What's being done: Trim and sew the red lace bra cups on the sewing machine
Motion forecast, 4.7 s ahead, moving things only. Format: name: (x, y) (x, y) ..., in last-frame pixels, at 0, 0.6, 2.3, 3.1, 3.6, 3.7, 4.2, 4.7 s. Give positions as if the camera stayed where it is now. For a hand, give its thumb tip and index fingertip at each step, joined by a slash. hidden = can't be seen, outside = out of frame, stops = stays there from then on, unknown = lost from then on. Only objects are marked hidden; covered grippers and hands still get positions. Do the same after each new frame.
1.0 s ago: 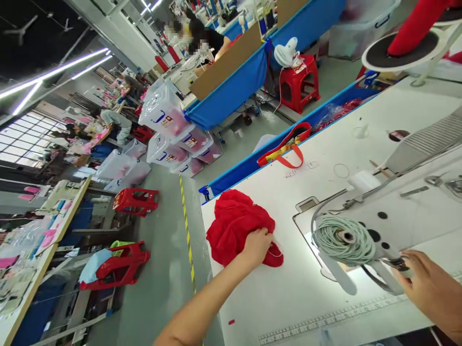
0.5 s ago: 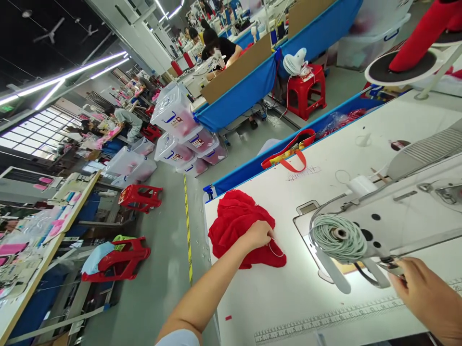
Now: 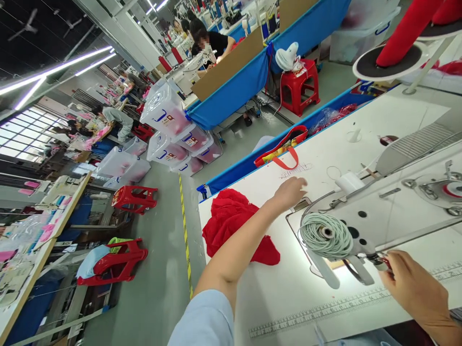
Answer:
red lace bra cup: (265, 252) (261, 279) (316, 296) (324, 308) (315, 341) stops
red lace bra cup: hidden hidden (248, 230) (252, 227) (246, 257) (237, 255) (252, 298) (271, 296)
metal thread snips: (380, 260) hidden (354, 283) (312, 308) (290, 301) (288, 306) (272, 333) (297, 282)
left hand: (304, 197)/(305, 191) (258, 275)/(263, 280) (266, 276)/(270, 270) (241, 227)/(242, 221) (223, 245)/(223, 246) (218, 247)/(219, 244) (226, 318)/(233, 290) (228, 285)/(230, 273)

